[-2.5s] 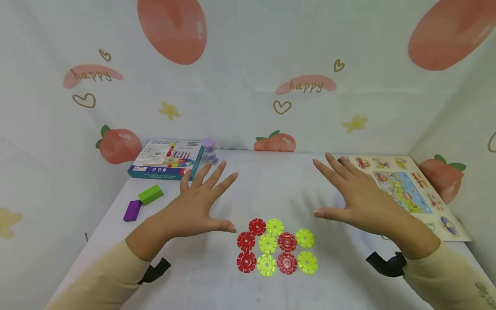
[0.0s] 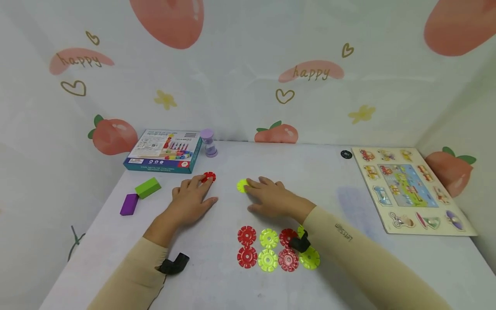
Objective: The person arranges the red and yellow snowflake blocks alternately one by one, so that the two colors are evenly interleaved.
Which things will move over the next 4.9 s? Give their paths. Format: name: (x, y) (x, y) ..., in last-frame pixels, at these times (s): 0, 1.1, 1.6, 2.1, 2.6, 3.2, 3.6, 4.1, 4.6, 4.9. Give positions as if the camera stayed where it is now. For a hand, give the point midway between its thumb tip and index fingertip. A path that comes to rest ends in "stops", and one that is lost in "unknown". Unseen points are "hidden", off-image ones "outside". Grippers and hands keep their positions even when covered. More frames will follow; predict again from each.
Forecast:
yellow snowflake block: (244, 185) (222, 178) stops
red snowflake block: (288, 238) (288, 238) (288, 238) (288, 238) (286, 229) (258, 189) (252, 186) (241, 175) stops
left hand: (212, 191) (212, 190) (223, 194) (222, 195) unknown
right hand: (244, 199) (218, 192) (254, 178) (288, 234) (282, 226) (261, 190) (251, 201) (237, 191) (229, 189) (237, 185)

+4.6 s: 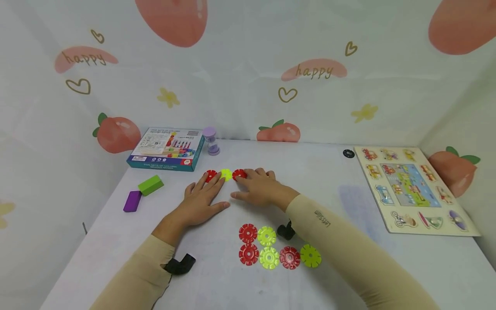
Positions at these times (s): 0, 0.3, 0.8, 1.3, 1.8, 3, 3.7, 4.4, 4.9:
yellow snowflake block: (309, 232) (309, 232) (309, 232) (311, 232) (289, 199) (255, 175) stops
red snowflake block: (248, 233) (248, 233) (248, 233) (248, 233) (248, 233) (248, 233) (248, 233) (248, 233) (261, 203)
right hand: (231, 187) (239, 183) (302, 206) (309, 235) (287, 197) (253, 189) (254, 182) (246, 234) (260, 199)

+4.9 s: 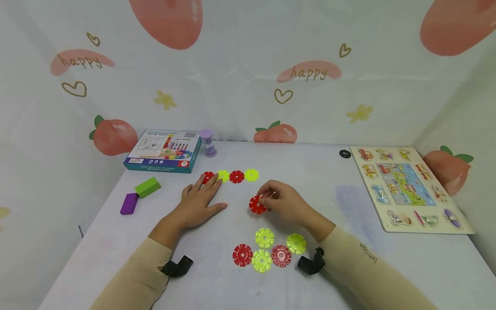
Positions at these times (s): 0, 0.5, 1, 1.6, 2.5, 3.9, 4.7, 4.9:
red snowflake block: (258, 204) (275, 178) (270, 176) (266, 174) stops
yellow snowflake block: (296, 244) (296, 244) (296, 244) (296, 244) (296, 244) (285, 175) (281, 173) (280, 174)
right hand: (257, 200) (279, 179) (267, 186) (261, 186) (297, 228) (285, 187) (278, 188) (278, 186)

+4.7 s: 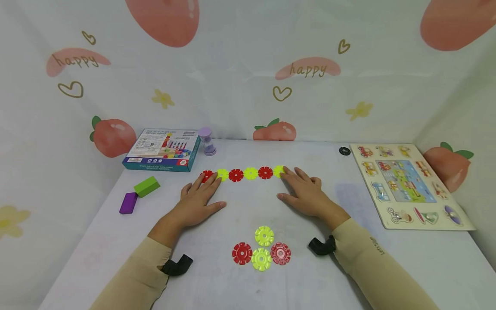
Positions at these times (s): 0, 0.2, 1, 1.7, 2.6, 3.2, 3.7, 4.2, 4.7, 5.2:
red snowflake block: (281, 254) (281, 254) (280, 254) (294, 197) (295, 172) stops
yellow snowflake block: (264, 236) (264, 236) (264, 236) (264, 236) (264, 236) (264, 236) (264, 235) (261, 236) (267, 232) (312, 176)
right hand: (277, 187) (277, 185) (279, 254) (295, 193) (290, 184) (286, 186) (262, 237) (262, 238) (269, 229) (314, 173)

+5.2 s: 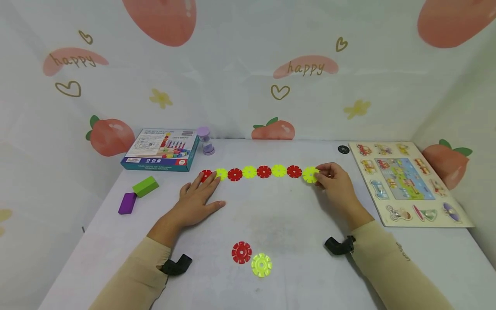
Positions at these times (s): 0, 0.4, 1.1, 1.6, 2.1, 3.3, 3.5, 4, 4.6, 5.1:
red snowflake block: (242, 252) (242, 252) (242, 252) (242, 252) (241, 252) (327, 171) stops
right hand: (313, 172) (313, 179) (304, 182) (289, 184) (234, 255) (330, 170) (325, 176) (319, 179) (317, 170) (275, 224)

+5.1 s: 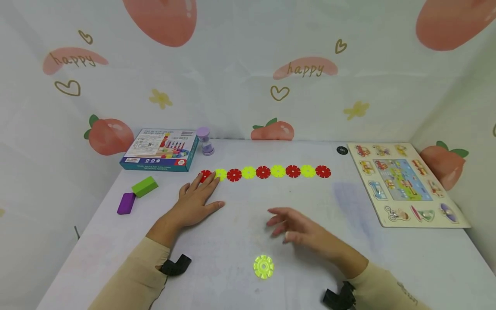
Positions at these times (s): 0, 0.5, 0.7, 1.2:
yellow snowflake block: (263, 267) (268, 264) (281, 229) hidden
right hand: (275, 225) (266, 261) (281, 225) unknown

